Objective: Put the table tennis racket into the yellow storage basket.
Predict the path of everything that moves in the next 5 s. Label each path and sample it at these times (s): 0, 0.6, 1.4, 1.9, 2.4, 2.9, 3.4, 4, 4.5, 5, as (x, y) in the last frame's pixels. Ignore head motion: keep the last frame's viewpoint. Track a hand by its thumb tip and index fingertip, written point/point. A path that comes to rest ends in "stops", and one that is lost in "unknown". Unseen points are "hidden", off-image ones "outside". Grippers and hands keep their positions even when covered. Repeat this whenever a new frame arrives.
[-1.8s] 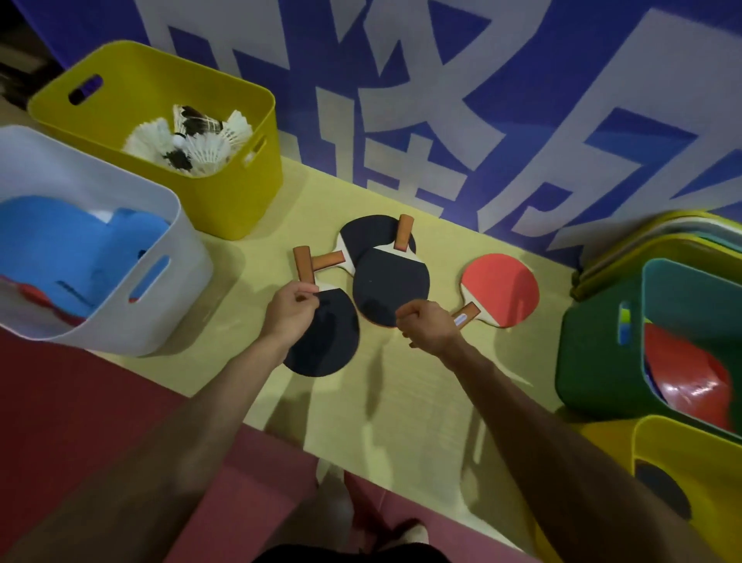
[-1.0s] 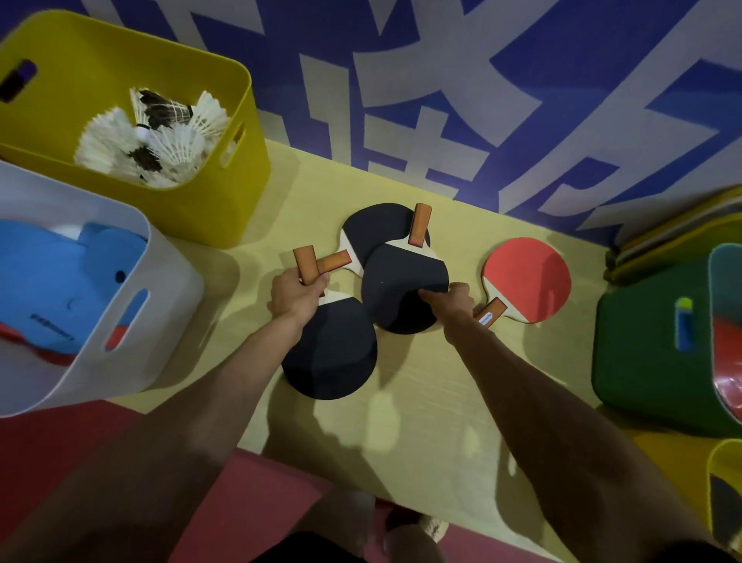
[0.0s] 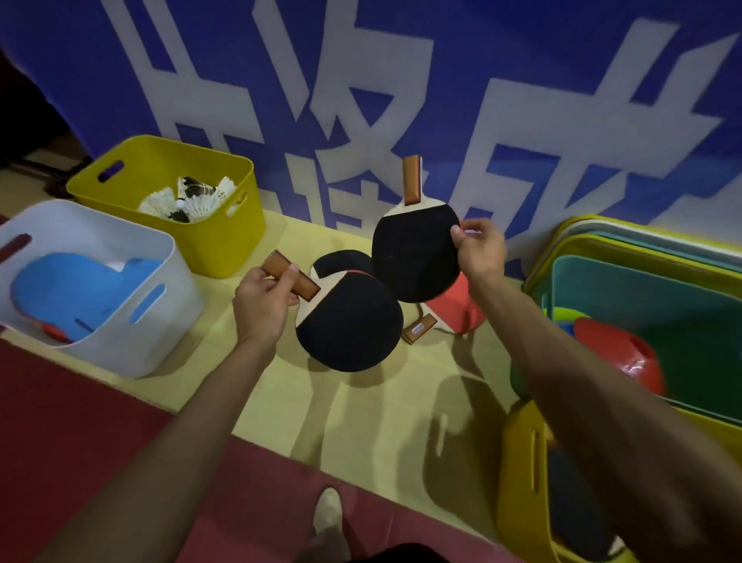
black table tennis racket: (343, 317) (592, 424) (672, 548) (648, 551) hidden hidden hidden hidden hidden hidden
black table tennis racket: (415, 245) (643, 290) (737, 455) (708, 506) (624, 513) stops
black table tennis racket: (341, 265) (341, 265) (341, 265) (341, 265) (341, 265) (341, 265) (341, 265) (341, 265) (342, 280) (346, 289)
left hand: (292, 264)/(287, 273) (526, 357)/(500, 353) (637, 467)/(638, 466) (597, 406)/(617, 397) (609, 436)/(645, 444) (613, 439)/(642, 446) (505, 346)/(512, 326) (321, 283)/(322, 275) (305, 304)/(308, 285) (315, 323)/(304, 318)
right hand: (456, 224)/(460, 222) (710, 297)/(714, 314) outside outside/(740, 450) (659, 472)/(639, 470) (677, 462)/(653, 447) (565, 341)/(555, 326) (393, 298)/(394, 292) (401, 315)/(397, 311) (404, 322)/(424, 337)

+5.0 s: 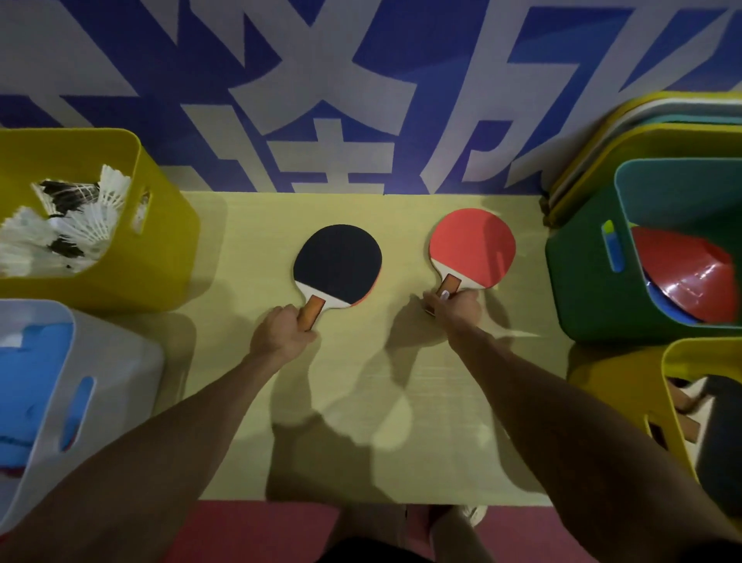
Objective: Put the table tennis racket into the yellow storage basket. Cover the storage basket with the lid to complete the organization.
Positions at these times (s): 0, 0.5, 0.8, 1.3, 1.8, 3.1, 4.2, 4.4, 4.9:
black table tennis racket: (336, 269) (357, 270) (349, 246) (502, 208) (687, 347) (690, 424) stops
red table tennis racket: (471, 252) (476, 259) (449, 239) (587, 273) outside (709, 405) (656, 413) stops
left hand: (317, 331)/(301, 329) (367, 351)/(358, 347) (398, 351)/(389, 343) (596, 436)/(618, 431) (737, 482)/(717, 434) outside outside (716, 293)/(712, 289) (653, 178)/(662, 182)
right hand: (423, 294)/(449, 302) (452, 307)/(462, 306) (507, 309)/(501, 299) outside outside outside outside outside outside/(734, 176)

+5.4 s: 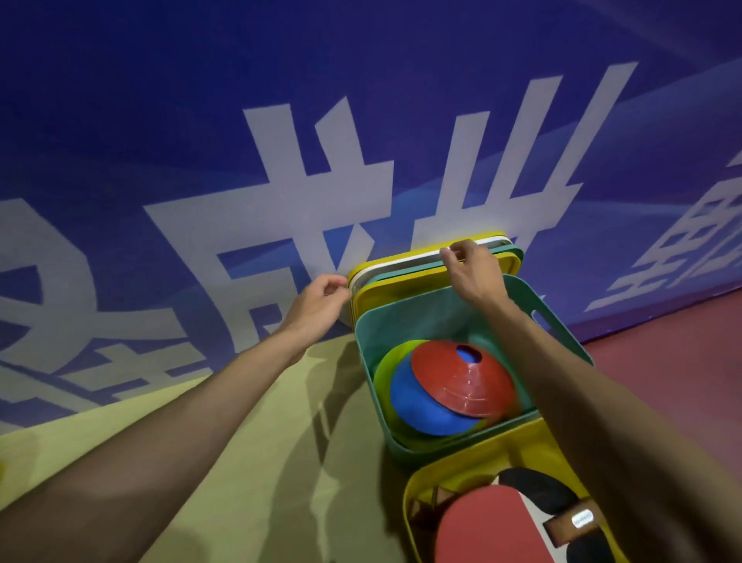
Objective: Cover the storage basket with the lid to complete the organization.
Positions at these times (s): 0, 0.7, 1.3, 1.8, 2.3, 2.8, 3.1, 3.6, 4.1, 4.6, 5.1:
yellow basket lid: (424, 252) (423, 262) (375, 279) (300, 294) (177, 337) (106, 387) (64, 373) outside outside outside outside
left hand: (348, 284)/(350, 277) (355, 275)/(360, 271) (325, 266)/(328, 260) (196, 274)/(202, 265) outside outside outside outside outside outside outside
right hand: (443, 245)/(452, 246) (433, 246)/(430, 249) (410, 246)/(407, 246) (335, 244)/(330, 247) (122, 302)/(119, 305) outside (25, 429)/(57, 384) outside/(21, 395) outside outside outside

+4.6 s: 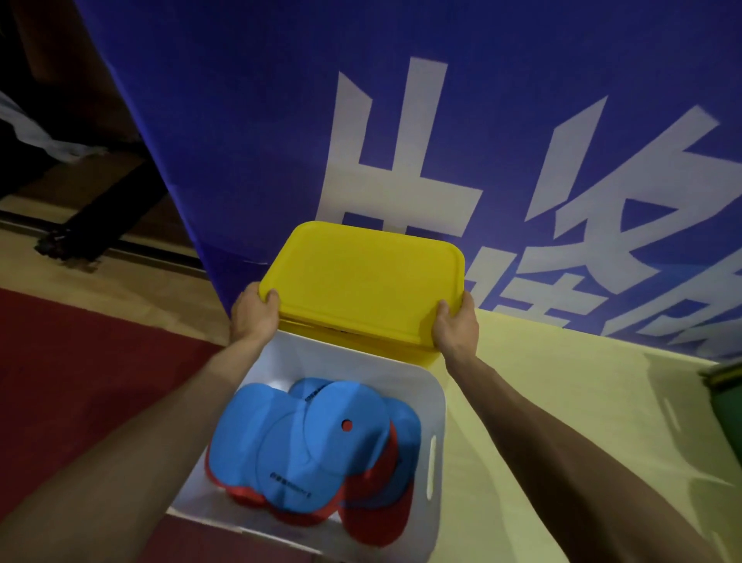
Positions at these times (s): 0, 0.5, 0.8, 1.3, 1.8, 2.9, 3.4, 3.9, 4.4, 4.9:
yellow basket lid: (365, 281) (365, 287) (366, 289) (367, 288) (366, 289) (331, 279) stops
left hand: (272, 288)/(267, 293) (274, 292)/(266, 294) (276, 301)/(274, 311) (282, 300)/(279, 272) (281, 307)/(285, 280) (673, 328)/(679, 322) outside outside outside (713, 308)/(720, 306)
right hand: (445, 298)/(465, 289) (444, 306)/(462, 299) (442, 305)/(461, 297) (441, 303)/(462, 293) (440, 305)/(459, 296) outside/(725, 335) outside outside outside outside

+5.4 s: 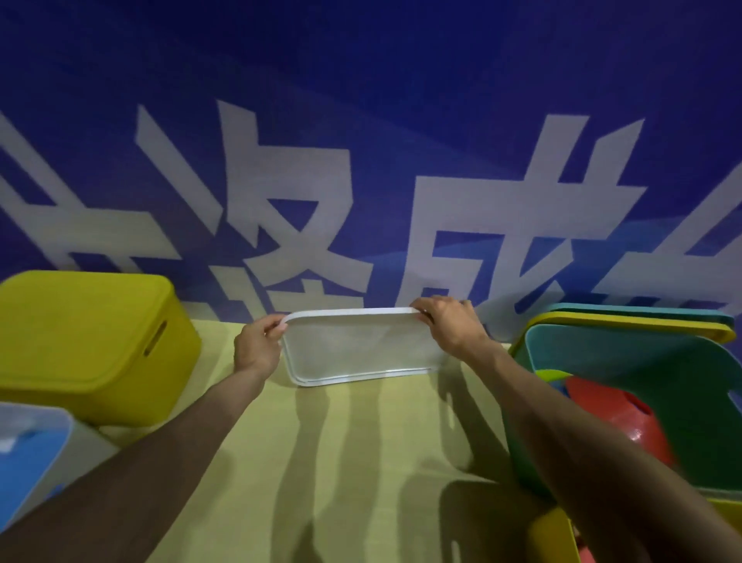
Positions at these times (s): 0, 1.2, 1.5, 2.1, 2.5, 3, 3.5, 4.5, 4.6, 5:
white basket lid: (366, 345) (317, 353) (224, 358) outside outside outside outside outside stops
left hand: (282, 325)/(287, 320) (202, 373)/(205, 359) (44, 383)/(61, 366) outside outside outside outside outside outside (120, 453)/(138, 448)
right hand: (416, 309)/(411, 308) (395, 367)/(427, 359) (298, 358)/(334, 357) (4, 442)/(78, 436) outside/(50, 470) outside/(48, 463) outside/(59, 457) (29, 504)/(54, 492) (41, 501)/(56, 492) (216, 444)/(220, 434)

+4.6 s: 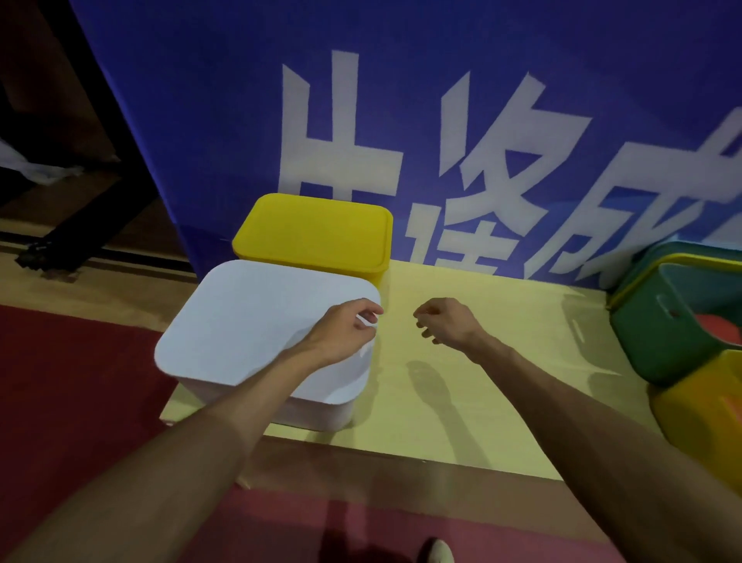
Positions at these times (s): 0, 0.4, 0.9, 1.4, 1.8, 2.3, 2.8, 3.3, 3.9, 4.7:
teal basket lid: (678, 252) (678, 252) (678, 252) (678, 252) (703, 272) (696, 267) (591, 259) (479, 260) (566, 257) (698, 313)
left hand: (371, 326)/(383, 315) (477, 289)/(478, 290) (603, 253)/(602, 256) (629, 231)/(637, 233) (629, 232)/(639, 233) (631, 235)/(638, 236) (604, 223)/(584, 241) (514, 273)/(495, 259) (575, 298)/(561, 276) (722, 313)/(703, 310)
right hand: (423, 316)/(415, 318) (524, 292)/(512, 292) (660, 253)/(643, 253) (696, 230)/(687, 233) (678, 241)/(667, 239) (687, 240)/(674, 234) (643, 219)/(631, 215) (570, 265)/(560, 258) (704, 250)/(730, 230) outside

